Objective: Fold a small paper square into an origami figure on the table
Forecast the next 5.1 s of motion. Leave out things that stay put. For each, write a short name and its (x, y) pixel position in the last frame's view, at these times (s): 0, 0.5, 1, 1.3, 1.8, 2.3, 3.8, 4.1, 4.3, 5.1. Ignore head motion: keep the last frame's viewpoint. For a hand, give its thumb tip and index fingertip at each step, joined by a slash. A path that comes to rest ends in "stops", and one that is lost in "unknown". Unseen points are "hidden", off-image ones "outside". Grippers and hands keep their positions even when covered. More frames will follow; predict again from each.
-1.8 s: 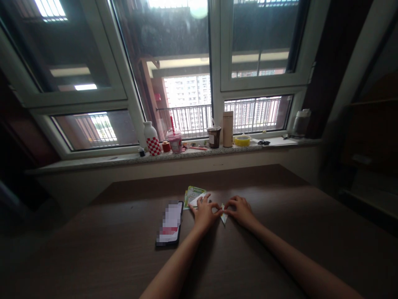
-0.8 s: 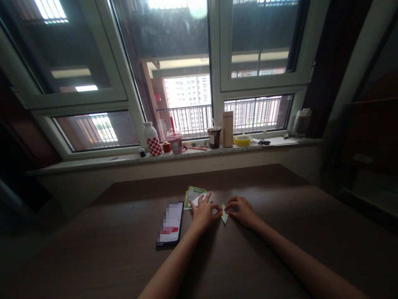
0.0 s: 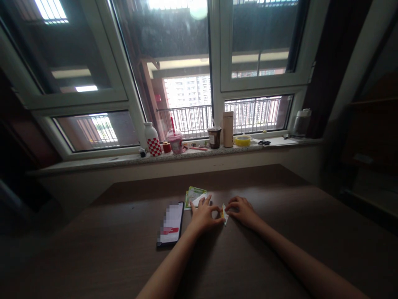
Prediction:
left hand: (225, 222)/(221, 212) (226, 228)/(222, 211) (223, 217)/(221, 211) (222, 216)/(221, 212) (223, 216)/(221, 211) (220, 211)/(220, 203) (217, 210)/(218, 209) (216, 211)/(219, 210) (220, 213)/(221, 212) (222, 212)/(221, 210)
right hand: (228, 212)/(225, 210) (228, 212)/(225, 211) (228, 213)/(225, 210) (227, 221)/(226, 210) (227, 226)/(226, 211) (229, 214)/(224, 213) (228, 211)/(225, 213) stops

